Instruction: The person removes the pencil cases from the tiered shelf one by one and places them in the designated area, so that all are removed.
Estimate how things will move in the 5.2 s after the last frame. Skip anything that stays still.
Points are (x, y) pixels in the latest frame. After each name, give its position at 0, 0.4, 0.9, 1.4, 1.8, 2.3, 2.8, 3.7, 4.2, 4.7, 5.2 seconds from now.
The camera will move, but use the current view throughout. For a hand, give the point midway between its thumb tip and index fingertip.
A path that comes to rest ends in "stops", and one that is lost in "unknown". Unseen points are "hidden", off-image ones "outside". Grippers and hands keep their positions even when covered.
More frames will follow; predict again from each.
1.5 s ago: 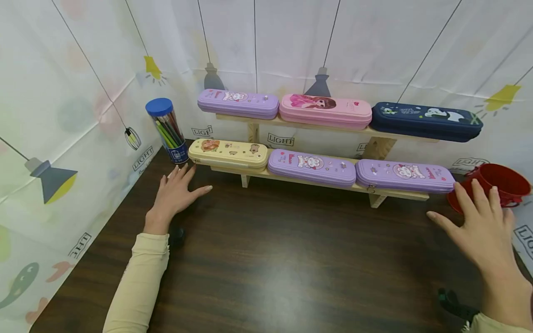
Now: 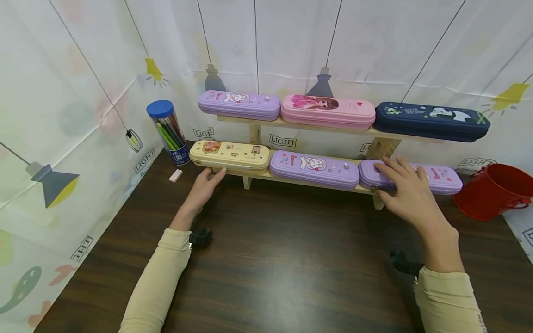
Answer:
purple cartoon pencil case: (410, 177) (412, 181) (423, 195) (458, 218) (487, 233) (494, 249) (508, 265) (519, 270) (530, 275) stops
right hand: (382, 179) (388, 179) (395, 187) (427, 201) (456, 213) (481, 224) (499, 233) (493, 225) (432, 195) (376, 179) (327, 173)

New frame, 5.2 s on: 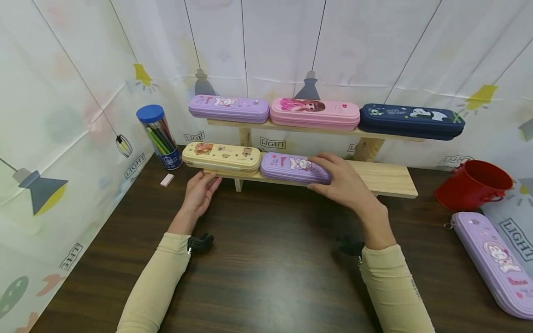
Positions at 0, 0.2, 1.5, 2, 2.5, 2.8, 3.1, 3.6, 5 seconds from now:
purple cartoon pencil case: (303, 168) (303, 168) (312, 180) (322, 188) (342, 200) (356, 207) (374, 216) (410, 236) (461, 259)
right hand: (316, 172) (299, 171) (295, 179) (304, 184) (323, 192) (336, 198) (358, 200) (391, 210) (448, 225)

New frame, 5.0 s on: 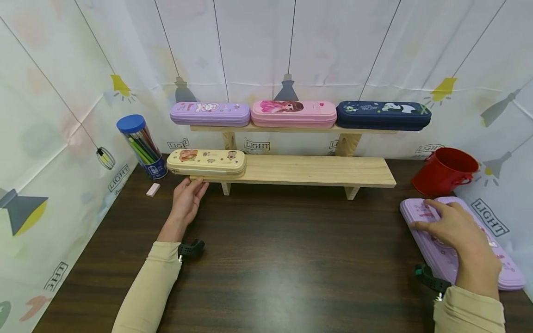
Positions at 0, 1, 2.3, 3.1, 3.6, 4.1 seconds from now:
pale yellow pencil case: (206, 161) (206, 161) (207, 160) (216, 163) (235, 169) (252, 179)
right hand: (424, 211) (349, 179) (242, 166) (239, 171) (248, 173) (265, 181)

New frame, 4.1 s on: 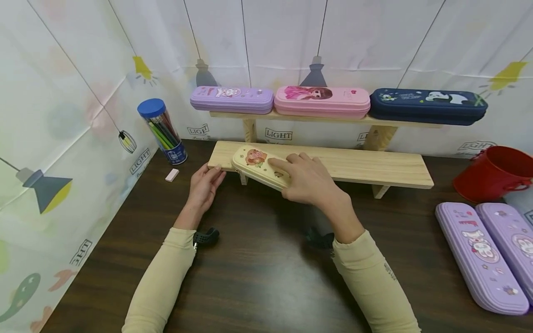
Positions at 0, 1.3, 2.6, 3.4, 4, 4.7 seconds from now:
pale yellow pencil case: (272, 171) (333, 195) (370, 227) (410, 246) (438, 247) (438, 250)
right hand: (285, 175) (346, 199) (356, 212) (394, 223) (426, 222) (426, 195)

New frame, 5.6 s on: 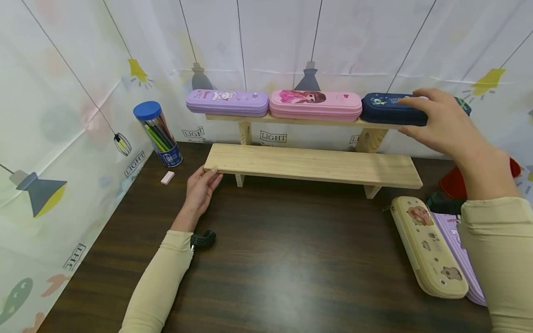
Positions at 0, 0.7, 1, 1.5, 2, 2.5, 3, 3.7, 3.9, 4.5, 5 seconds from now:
navy panda pencil case: (415, 108) (416, 108) (421, 113) (417, 126) (415, 142) (401, 167) (379, 198) (365, 229) (368, 232) (381, 240) (389, 242)
right hand: (406, 116) (400, 115) (405, 116) (410, 117) (404, 127) (391, 151) (369, 180) (351, 211) (351, 213) (368, 218) (378, 220)

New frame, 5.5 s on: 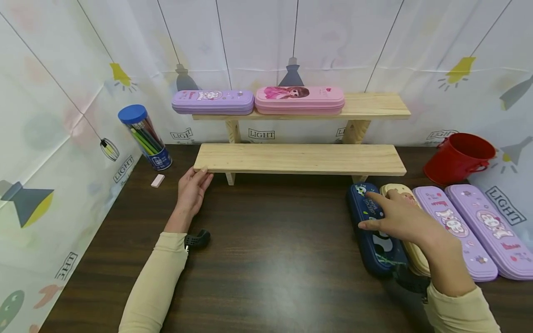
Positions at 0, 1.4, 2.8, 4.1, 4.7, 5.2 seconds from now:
navy panda pencil case: (376, 229) (364, 229) stops
pink princess pencil case: (300, 99) (300, 99) (304, 101) (307, 143) (306, 178) (304, 202)
right hand: (367, 208) (308, 132) (304, 108) (300, 139) (296, 168) (294, 189)

